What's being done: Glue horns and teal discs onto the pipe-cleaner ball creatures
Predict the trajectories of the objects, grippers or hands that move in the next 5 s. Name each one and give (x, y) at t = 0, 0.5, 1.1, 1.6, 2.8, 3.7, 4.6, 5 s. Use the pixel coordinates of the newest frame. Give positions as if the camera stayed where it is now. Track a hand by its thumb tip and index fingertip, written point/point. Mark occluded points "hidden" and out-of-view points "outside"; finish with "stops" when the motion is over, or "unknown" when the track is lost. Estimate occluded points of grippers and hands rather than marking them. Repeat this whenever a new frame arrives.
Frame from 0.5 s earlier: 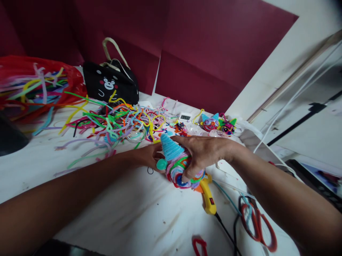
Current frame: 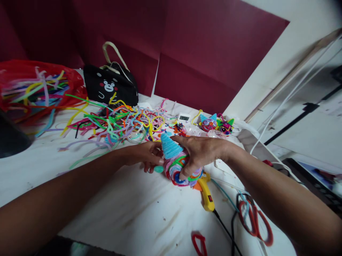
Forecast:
multicolored pipe-cleaner ball creature with blue horn: (182, 165) (186, 163) (191, 161) (186, 163) (203, 143) (196, 148) stops
small teal pipe-cleaner disc: (159, 169) (167, 183) (167, 186) (161, 162) (201, 184) (193, 141) (190, 138) (190, 140)
left hand: (166, 164)/(165, 160) (162, 171)/(158, 174) (165, 185)/(165, 187) (158, 157)/(158, 160) (199, 181)/(201, 185) (193, 139)/(190, 144) (188, 135)/(186, 140) (188, 137)/(186, 142)

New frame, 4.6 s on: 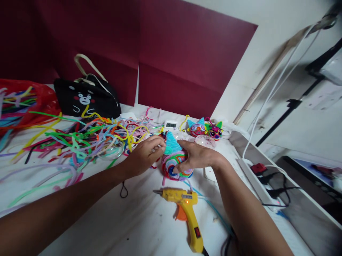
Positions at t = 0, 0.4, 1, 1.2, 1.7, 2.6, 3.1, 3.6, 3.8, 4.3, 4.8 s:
multicolored pipe-cleaner ball creature with blue horn: (176, 161) (176, 162) (176, 164) (176, 164) (176, 164) stops
small teal pipe-cleaner disc: (167, 151) (168, 153) (167, 154) (166, 154) (165, 156) (166, 157) (166, 158) (165, 159) (165, 158) (165, 159) (162, 158)
left hand: (165, 148)/(164, 153) (165, 150)/(164, 156) (163, 153)/(162, 158) (161, 154)/(161, 158) (159, 155)/(160, 158) (164, 158)/(164, 159) (164, 159)/(163, 163) (164, 160)/(163, 164) (164, 161)/(163, 164) (165, 161)/(164, 164) (163, 160)/(160, 164)
right hand: (175, 173)/(172, 149) (173, 167)/(172, 151) (171, 158)/(177, 151) (172, 156)/(177, 151) (172, 156)/(178, 151) (174, 156)/(178, 151) (174, 157)/(178, 151) (175, 159)/(179, 153) (176, 159)/(177, 153) (181, 167)/(179, 154) (177, 167)/(175, 153)

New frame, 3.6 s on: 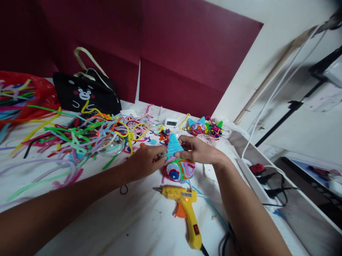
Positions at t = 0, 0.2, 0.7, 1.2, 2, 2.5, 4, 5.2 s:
small teal pipe-cleaner disc: (166, 156) (166, 156) (165, 156) (163, 155) (161, 155) (159, 156) stops
left hand: (164, 158)/(163, 161) (165, 159)/(163, 162) (166, 159)/(165, 161) (163, 157)/(160, 162) (163, 158)/(158, 161) (163, 159)/(159, 155) stops
right hand: (176, 157)/(179, 151) (177, 157)/(178, 151) (182, 165)/(180, 153) (178, 165)/(176, 151) (174, 163)/(173, 150) (172, 164)/(171, 148) (184, 162)/(178, 150) (181, 161)/(176, 150)

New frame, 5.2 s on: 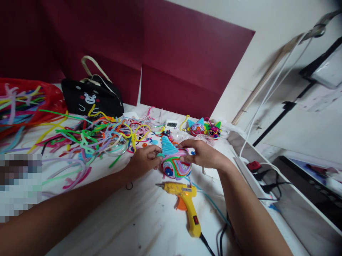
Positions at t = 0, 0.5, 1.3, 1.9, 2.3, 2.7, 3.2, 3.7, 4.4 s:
right hand: (182, 159)/(177, 149) (181, 159)/(177, 149) (181, 160)/(175, 150) (182, 160)/(176, 148) (186, 161)/(181, 147) (194, 165)/(190, 154) (203, 192)/(197, 182) (187, 170)/(192, 149) (184, 172)/(173, 143)

